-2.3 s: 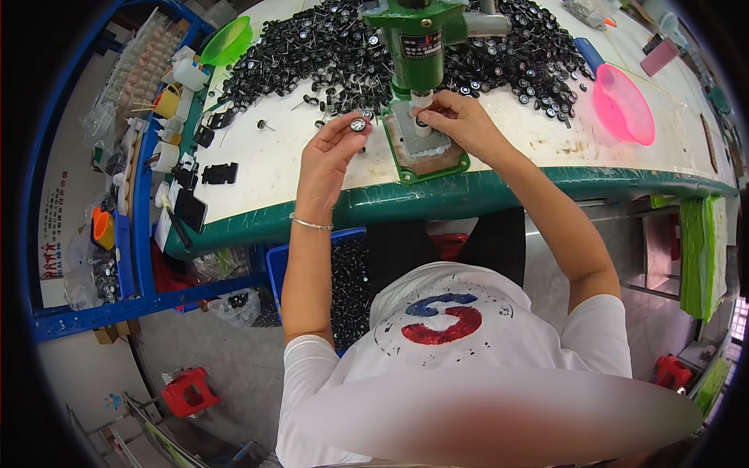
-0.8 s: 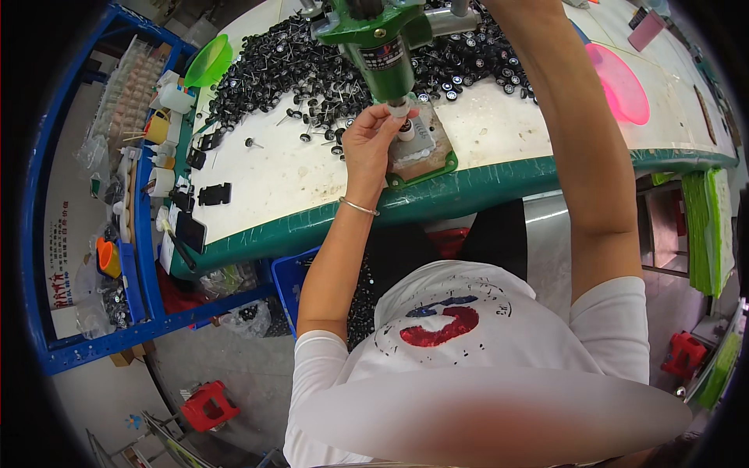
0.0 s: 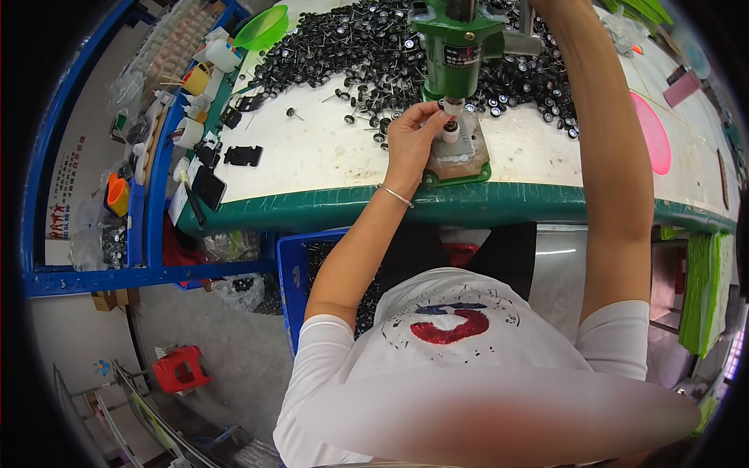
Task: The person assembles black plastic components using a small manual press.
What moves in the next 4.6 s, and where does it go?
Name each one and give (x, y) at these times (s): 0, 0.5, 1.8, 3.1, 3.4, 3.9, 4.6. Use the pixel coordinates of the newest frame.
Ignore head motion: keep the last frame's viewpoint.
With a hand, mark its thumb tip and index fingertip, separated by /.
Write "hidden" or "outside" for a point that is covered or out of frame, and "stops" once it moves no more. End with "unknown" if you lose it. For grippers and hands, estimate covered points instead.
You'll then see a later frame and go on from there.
metal press lever with red knob: (527, 14) (534, 19) hidden hidden hidden (555, 29) (535, 12)
black wheel with axle pin: (448, 111) (372, 139) (374, 138) (374, 138) (374, 138) (374, 138) hidden
small black wheel: (451, 126) (367, 163) hidden (367, 160) (367, 160) (367, 160) hidden
black wheel with axle pin: hidden hidden (407, 115) (449, 113) (449, 115) (455, 115) (397, 144)
small black wheel: hidden hidden (449, 125) (452, 128) (454, 129) (455, 127) (375, 154)
left hand: (445, 114)/(445, 109) (370, 147)/(365, 143) (407, 126)/(405, 118) (451, 119)/(451, 110) (451, 121)/(451, 113) (454, 122)/(454, 114) (390, 149)/(384, 143)
right hand: outside (537, 24)/(525, 21) (449, 121)/(446, 120) unknown

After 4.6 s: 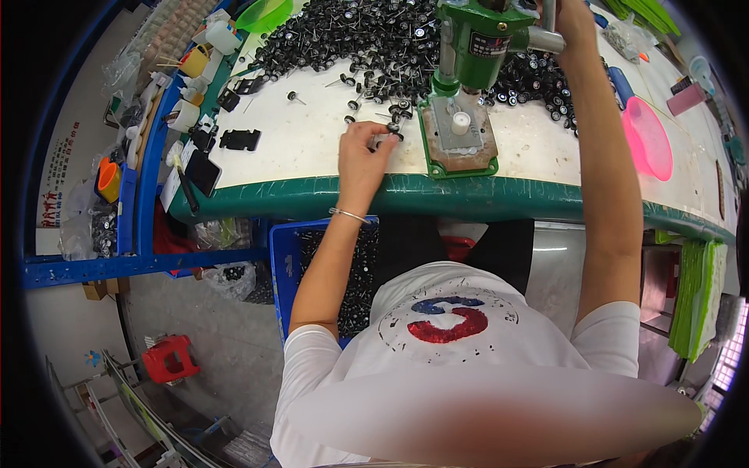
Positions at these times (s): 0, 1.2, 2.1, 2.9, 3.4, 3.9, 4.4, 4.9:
bunch of black wheels with axles: hidden hidden hidden (316, 45) (316, 45) (323, 45) (363, 82) (396, 83)
left hand: (389, 141)/(383, 135) (436, 193)/(411, 150) (461, 174)/(444, 138) (296, 84)/(284, 86) (340, 53)/(340, 52) (332, 28)/(322, 33) (382, 69)/(366, 66) (365, 132)/(319, 115)
right hand: outside (427, 57)/(421, 43) (448, 48)/(450, 46) (531, 127)/(529, 114) (533, 132)/(527, 127) (540, 136)/(533, 137) (527, 128)/(521, 130) (522, 132)/(516, 131)

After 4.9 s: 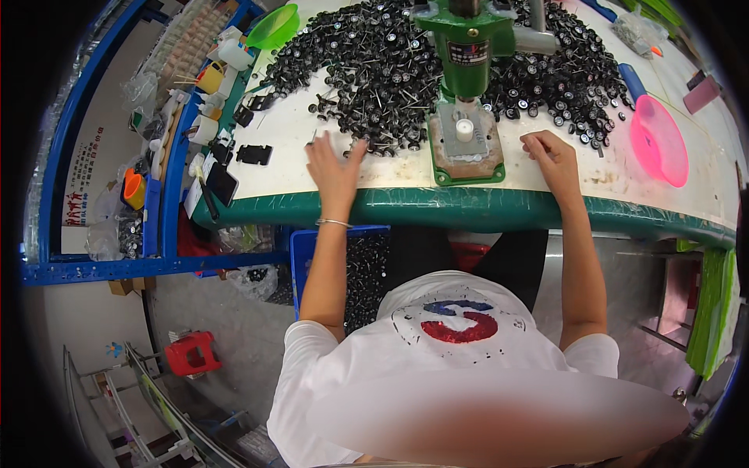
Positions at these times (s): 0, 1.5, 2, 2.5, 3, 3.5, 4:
small black wheel: hidden (490, 121) (466, 126) stops
black wheel with axle pin: hidden hidden hidden (370, 171) (378, 152) (462, 121) (464, 110)
left hand: (372, 144)/(329, 127) (410, 157)/(413, 139) (415, 144)/(416, 130) (379, 174)/(370, 160) (394, 151)/(390, 151) (455, 131)/(455, 121) (466, 115)/(469, 110)
right hand: (529, 140)/(524, 139) (491, 133)/(491, 117) (471, 135)/(467, 122) (482, 138)/(484, 118) (502, 157)/(498, 144) (544, 122)/(537, 111) unknown

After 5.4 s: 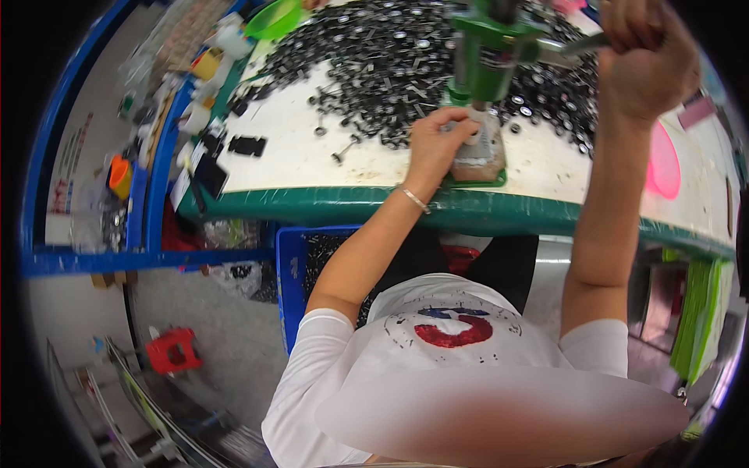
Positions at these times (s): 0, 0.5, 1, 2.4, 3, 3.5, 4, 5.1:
metal press lever with red knob: (591, 42) outside hidden hidden hidden hidden (588, 48) (556, 22)
small black wheel: (473, 131) (416, 138) hidden hidden hidden hidden hidden hidden
black wheel with axle pin: (473, 118) (439, 127) hidden hidden hidden hidden hidden hidden
small black wheel: hidden hidden (533, 117) (465, 131) (465, 129) (465, 130) (472, 128) hidden
left hand: (473, 127)/(472, 118) (439, 134)/(433, 130) (345, 163)/(342, 149) (467, 121)/(467, 111) (470, 119)/(470, 109) (470, 123)/(470, 116) (475, 121)/(476, 116) (299, 239)/(294, 232)

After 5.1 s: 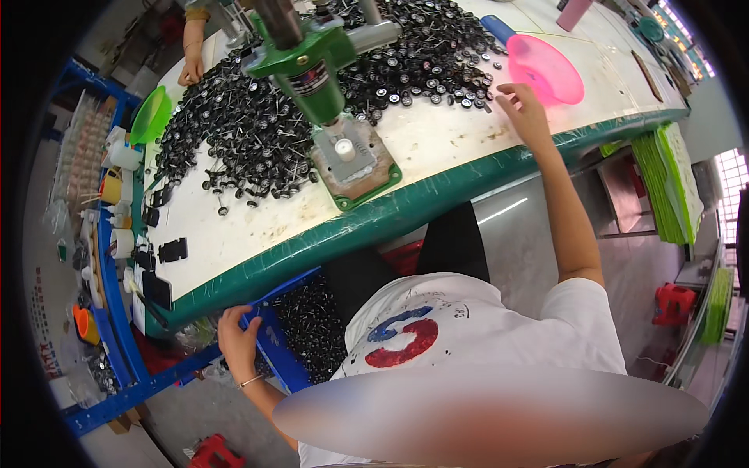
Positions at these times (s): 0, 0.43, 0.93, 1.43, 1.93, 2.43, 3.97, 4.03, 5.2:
bunch of small black wheels: (474, 97) (459, 87) (394, 115) (400, 136) (400, 136) (400, 136) hidden hidden hidden
black wheel with axle pin: hidden hidden hidden hidden (296, 185) (290, 189) (314, 164) (322, 157) (325, 144)
small black wheel: hidden hidden hidden hidden hidden (424, 126) (345, 145) (348, 146) (331, 156)
left hand: (254, 314)/(247, 309) (312, 246)/(309, 240) (384, 213)/(386, 205) (291, 211)/(287, 202) (294, 192)/(289, 185) (294, 193)/(289, 190) (319, 174)/(315, 165) (325, 168)/(321, 160) (337, 139)/(336, 133)
right hand: (495, 97)/(497, 86) (445, 87)/(454, 73) (383, 119)/(386, 107) (462, 112)/(459, 99) (429, 109)/(423, 99) (421, 130)/(419, 119) (353, 154)/(343, 140) (353, 158)/(344, 141) unknown

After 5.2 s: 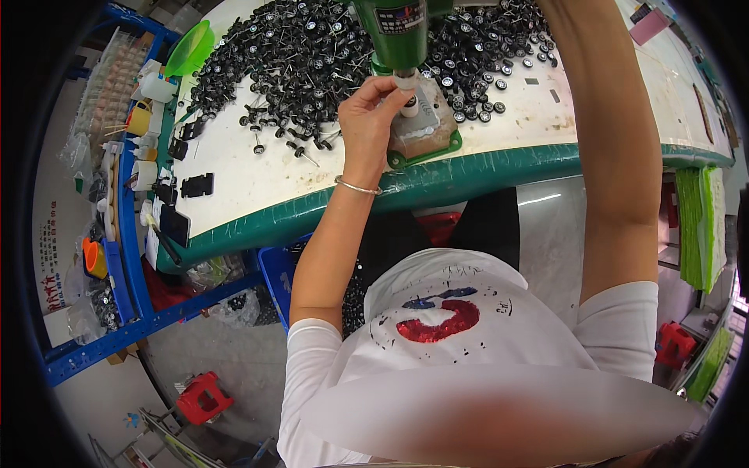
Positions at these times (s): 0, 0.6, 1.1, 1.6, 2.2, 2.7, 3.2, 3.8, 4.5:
black wheel with axle pin: (405, 88) (427, 82) (391, 75) (357, 152) hidden hidden hidden hidden hidden
small black wheel: (410, 102) (431, 96) (405, 101) hidden hidden hidden hidden hidden hidden
black wheel with axle pin: hidden hidden hidden hidden (285, 132) (373, 90) (418, 81) (425, 81) (425, 81)
small black wheel: hidden hidden hidden hidden (484, 86) (429, 96) stops
left hand: (421, 86)/(420, 79) (430, 87)/(428, 78) (398, 91)/(396, 85) (351, 142)/(347, 142) (288, 147)/(282, 133) (372, 103)/(378, 96) (417, 91)/(415, 85) (428, 82)/(427, 74) (428, 86)/(428, 80)

